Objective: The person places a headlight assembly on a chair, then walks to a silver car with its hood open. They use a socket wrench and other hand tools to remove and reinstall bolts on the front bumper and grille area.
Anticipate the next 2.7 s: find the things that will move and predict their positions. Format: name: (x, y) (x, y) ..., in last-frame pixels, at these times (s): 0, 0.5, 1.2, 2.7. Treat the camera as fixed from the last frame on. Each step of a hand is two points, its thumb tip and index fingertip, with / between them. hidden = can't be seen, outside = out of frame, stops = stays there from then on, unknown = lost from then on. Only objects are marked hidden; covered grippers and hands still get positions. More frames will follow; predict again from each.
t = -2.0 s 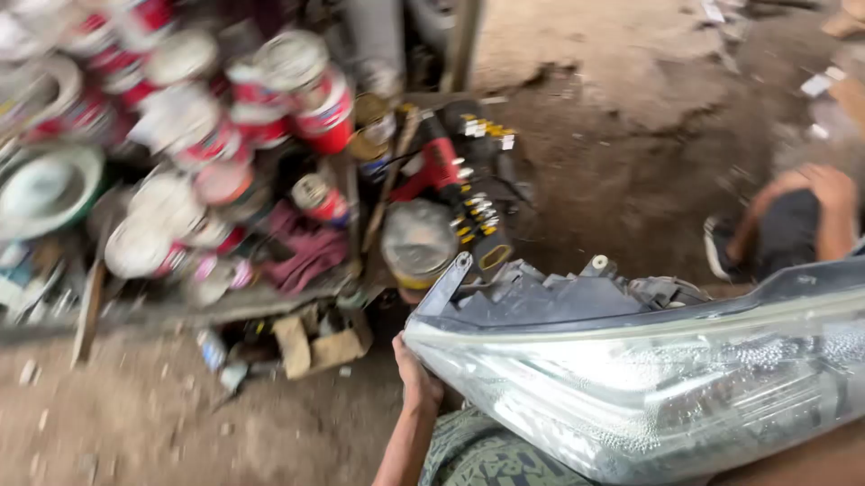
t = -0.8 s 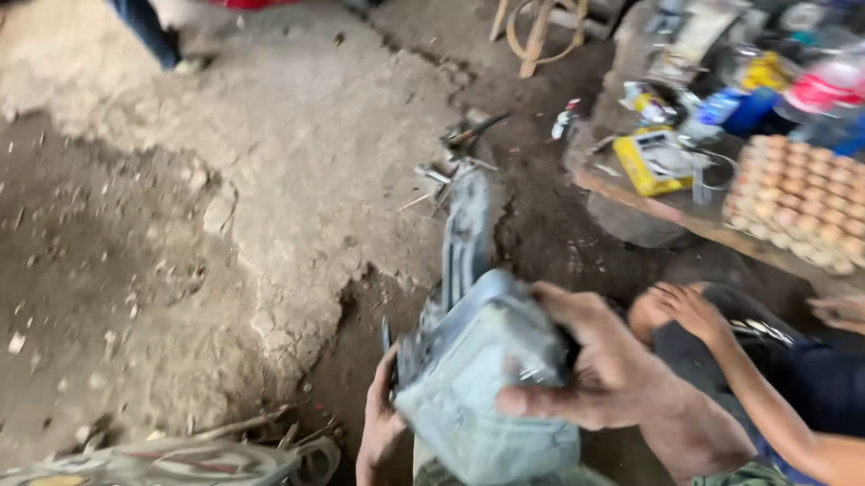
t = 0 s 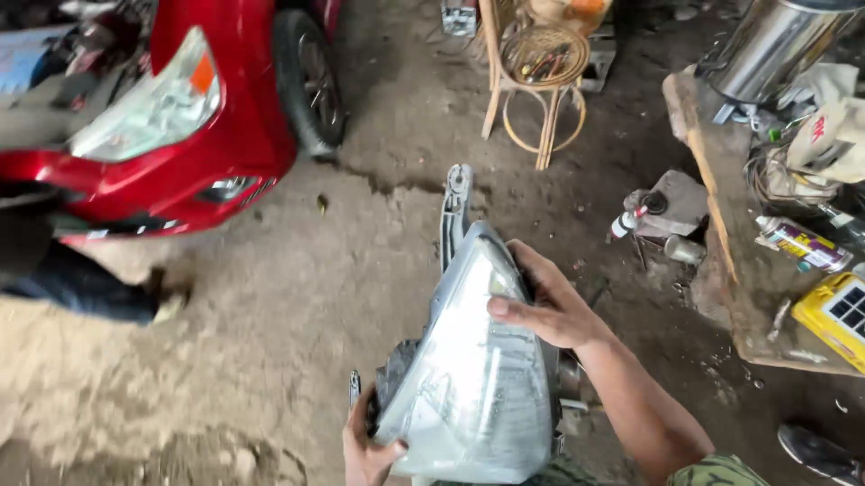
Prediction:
car headlight assembly: (466, 362) (497, 110) outside (551, 8)
left hand: (407, 436)/(376, 381) (441, 161)/(431, 146) outside/(528, 12) outside/(521, 4)
right hand: (496, 310)/(490, 269) (541, 22)/(557, 16) outside outside

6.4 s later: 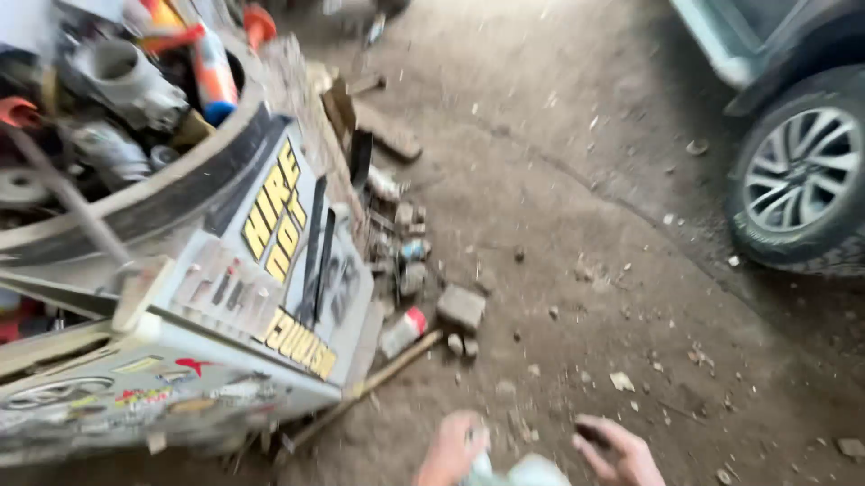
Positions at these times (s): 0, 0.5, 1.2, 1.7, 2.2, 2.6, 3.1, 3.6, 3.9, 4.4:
left hand: (486, 438)/(478, 430) (527, 188)/(525, 187) (511, 17)/(504, 23) outside outside outside outside outside outside outside

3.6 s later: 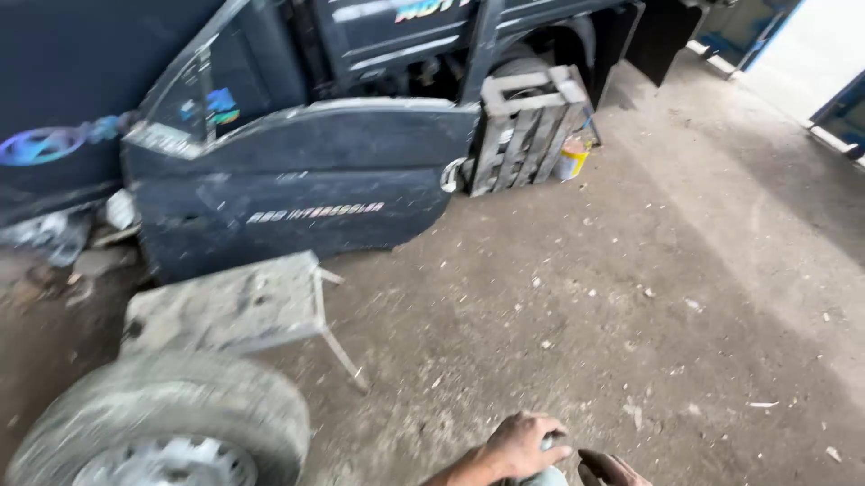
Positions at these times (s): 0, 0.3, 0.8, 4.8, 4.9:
left hand: (570, 456)/(566, 437) (623, 348)/(613, 340) (697, 170)/(687, 170) outside outside
right hand: (591, 449)/(597, 437) (663, 350)/(658, 340) (737, 204)/(732, 204) unknown

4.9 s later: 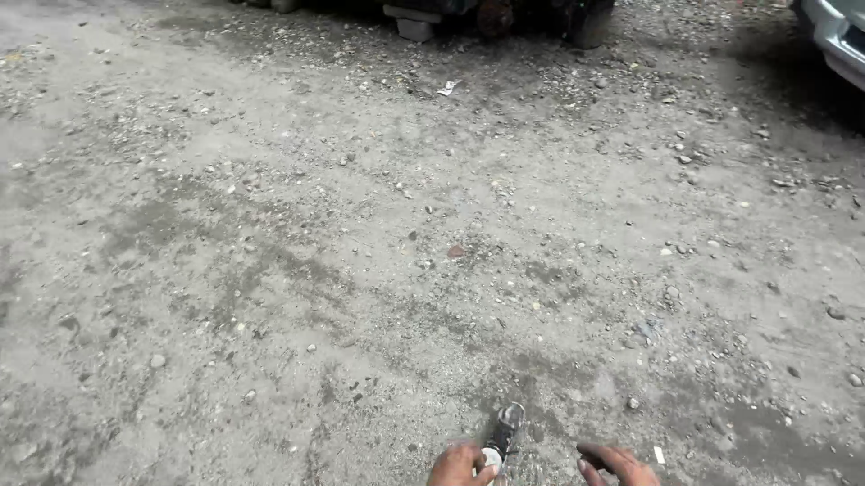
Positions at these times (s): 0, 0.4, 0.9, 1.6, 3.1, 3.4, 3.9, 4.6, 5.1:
left hand: (500, 474)/(489, 472) (663, 300)/(650, 299) (740, 224)/(728, 225) (816, 60)/(807, 64) outside outside outside outside outside
right hand: (596, 454)/(597, 434) (692, 368)/(694, 364) (814, 170)/(807, 171) (842, 89)/(838, 93) outside outside outside outside outside

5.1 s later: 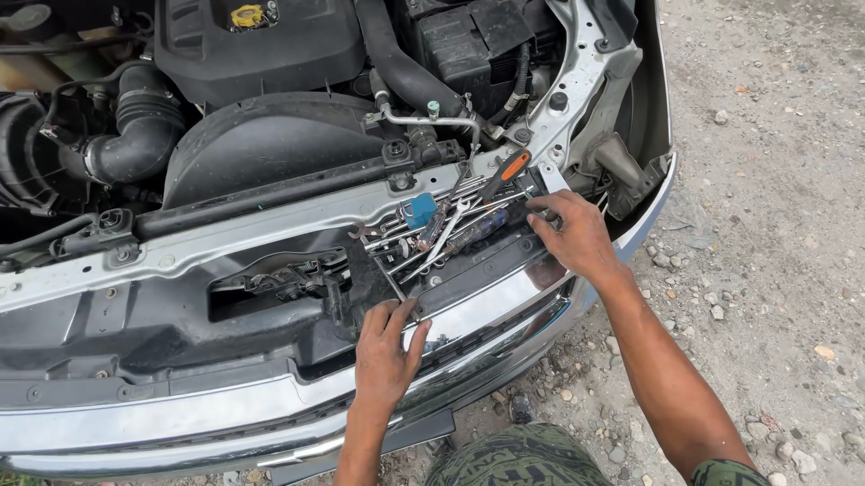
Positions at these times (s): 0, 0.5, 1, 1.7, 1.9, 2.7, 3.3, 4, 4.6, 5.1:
silver front bumper with chrome grille: (328, 402) (328, 402) (328, 402) (328, 402) (328, 402) (328, 402) (405, 389) (399, 391) (416, 376) (401, 373)
left hand: (428, 324)/(413, 300) (411, 404)/(392, 390) (392, 412)/(381, 402) (353, 403)/(341, 393) (329, 389)/(314, 380) (171, 415)/(141, 409) (129, 472)/(116, 374) (141, 459)/(132, 374) (181, 452)/(179, 363) (236, 445)/(216, 362)
right hand: (529, 219)/(527, 204) (472, 195)/(458, 185) (472, 196)/(461, 188) (462, 209)/(457, 195) (431, 252)/(426, 234) (314, 411)/(304, 365) (268, 447)/(280, 357) (241, 445)/(268, 364) (234, 443)/(266, 360) (229, 441)/(253, 362)

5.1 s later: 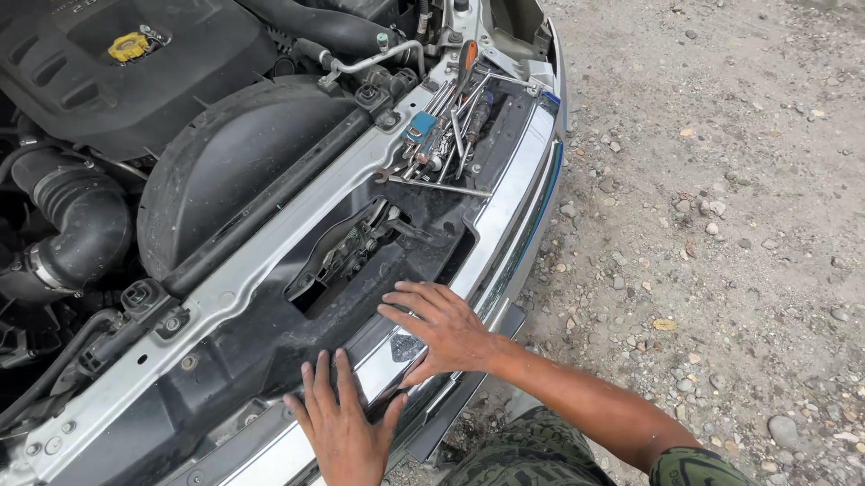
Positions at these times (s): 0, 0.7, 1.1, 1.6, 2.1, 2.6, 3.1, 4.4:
silver front bumper with chrome grille: (476, 277) (490, 270) (478, 288) (478, 287) (470, 276) (466, 274) (471, 238) (471, 296)
left hand: (404, 401)/(338, 351) (496, 272)/(442, 252) (516, 250)/(450, 238) (509, 264)/(455, 240) (497, 268)/(445, 246) (500, 269)/(445, 248) (513, 243)/(443, 242) (515, 257)/(451, 250)
right hand: (404, 391)/(382, 314) (549, 197)/(539, 148) (537, 205)/(507, 133) (531, 211)/(508, 145) (521, 207)/(499, 151) (542, 203)/(527, 148) (541, 94)/(508, 57) (545, 90)/(530, 98)

